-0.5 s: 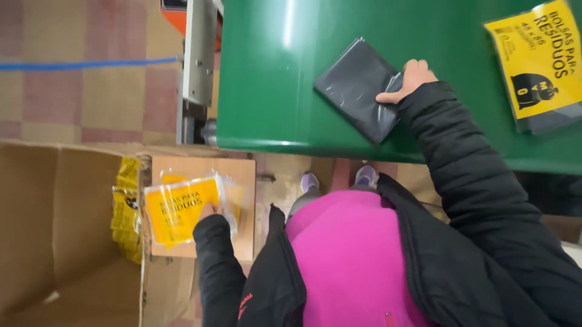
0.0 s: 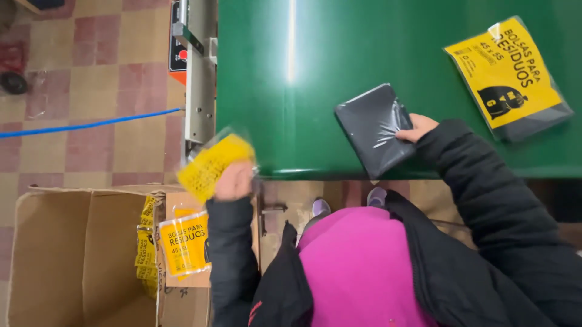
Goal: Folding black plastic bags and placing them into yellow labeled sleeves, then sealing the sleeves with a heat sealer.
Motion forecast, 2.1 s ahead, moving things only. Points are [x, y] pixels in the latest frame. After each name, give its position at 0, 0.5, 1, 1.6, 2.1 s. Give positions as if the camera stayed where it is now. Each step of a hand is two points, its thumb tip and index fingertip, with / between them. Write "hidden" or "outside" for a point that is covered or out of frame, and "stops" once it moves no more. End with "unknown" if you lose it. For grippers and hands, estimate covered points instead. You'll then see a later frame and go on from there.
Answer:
folded black plastic bags: [376, 130] [439, 161] [422, 155] [386, 163] [371, 154]
yellow labeled plastic sleeve: [216, 163] [358, 91] [350, 85] [357, 83] [351, 98]
left hand: [245, 172]/[246, 167] [371, 124]/[365, 118] [373, 123]/[370, 118] [383, 138]/[384, 115] [335, 146]/[330, 146]
right hand: [396, 135]/[395, 126] [464, 173]/[458, 150] [448, 168]/[442, 147] [396, 158]/[392, 144] [395, 122]/[396, 127]

